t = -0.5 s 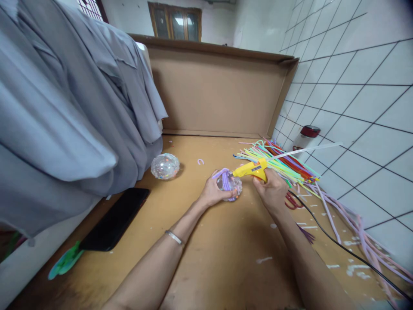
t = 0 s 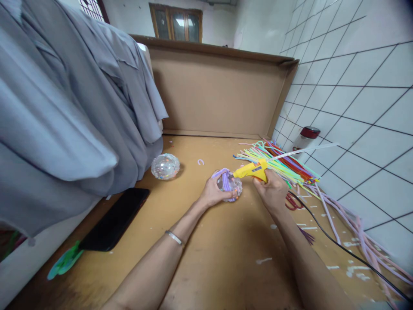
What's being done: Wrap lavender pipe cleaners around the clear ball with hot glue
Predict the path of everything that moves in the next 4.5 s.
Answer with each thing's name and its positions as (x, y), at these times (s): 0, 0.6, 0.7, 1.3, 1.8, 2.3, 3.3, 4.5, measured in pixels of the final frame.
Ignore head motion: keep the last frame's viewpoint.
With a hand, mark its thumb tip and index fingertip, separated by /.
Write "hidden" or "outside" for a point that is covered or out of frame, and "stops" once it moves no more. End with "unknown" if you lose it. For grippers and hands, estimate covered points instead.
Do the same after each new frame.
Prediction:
yellow hot glue gun: (255, 170) (255, 169) (255, 169) (263, 167) (262, 180) (265, 185) stops
lavender pipe cleaner: (221, 172) (221, 172) (221, 173) (221, 172) (222, 173) (227, 171) (244, 192) (245, 193)
right hand: (256, 178)/(258, 178) (257, 178)/(259, 178) (257, 178)/(259, 179) (260, 174)/(265, 175) (261, 183)/(269, 182) (232, 178)/(229, 181) (235, 188)/(232, 187) (235, 189)/(232, 190)

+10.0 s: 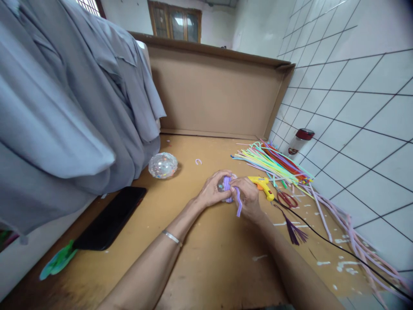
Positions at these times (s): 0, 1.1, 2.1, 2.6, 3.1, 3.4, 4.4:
lavender pipe cleaner: (238, 196) (242, 193) (238, 179) (236, 184) (227, 193) (240, 192) (240, 186)
left hand: (231, 192)/(231, 176) (235, 207)/(233, 178) (234, 199)/(232, 177) stops
right hand: (233, 190)/(229, 189) (235, 188)/(231, 188) (236, 185)/(235, 178) (239, 184)/(234, 184) (241, 184)/(235, 185) (243, 183)/(238, 185) (244, 188)/(242, 190)

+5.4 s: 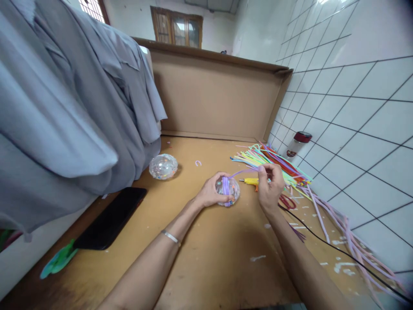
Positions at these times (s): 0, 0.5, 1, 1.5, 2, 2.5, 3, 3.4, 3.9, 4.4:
yellow hot glue gun: (255, 183) (259, 183) (258, 170) (252, 172) stops
lavender pipe cleaner: (246, 171) (223, 181) stops
right hand: (263, 169)/(261, 170) (254, 186)/(266, 187) (258, 178)/(263, 176) (251, 180)/(255, 179) (252, 180)/(255, 179) (252, 179)/(254, 181) stops

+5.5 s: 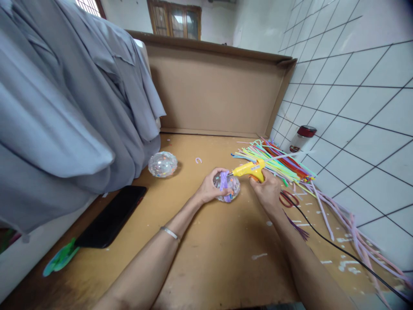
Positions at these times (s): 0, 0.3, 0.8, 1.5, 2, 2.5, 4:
yellow hot glue gun: (251, 169) (251, 169) (251, 169) (251, 169) (253, 168) (255, 180) (257, 182)
lavender pipe cleaner: (223, 180) (223, 180) (223, 180) (223, 180) (223, 180) (226, 180) (249, 182)
right hand: (253, 177)/(256, 178) (253, 177)/(255, 178) (253, 177)/(255, 177) (253, 177)/(255, 179) (253, 177)/(255, 178) (253, 181)/(263, 179) (238, 182)/(234, 184)

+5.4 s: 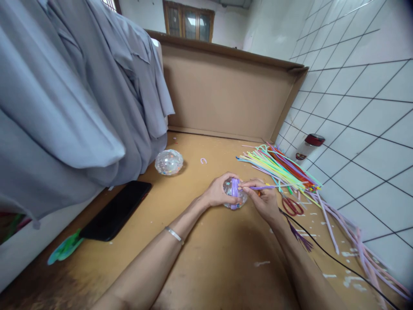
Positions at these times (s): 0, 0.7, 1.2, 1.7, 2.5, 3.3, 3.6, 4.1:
left hand: (239, 202)/(239, 180) (238, 199)/(238, 180) (238, 197)/(237, 177) (239, 197)/(238, 182) (238, 198)/(236, 181) (240, 196)/(239, 182) (241, 196)/(239, 183) (238, 214)/(240, 181)

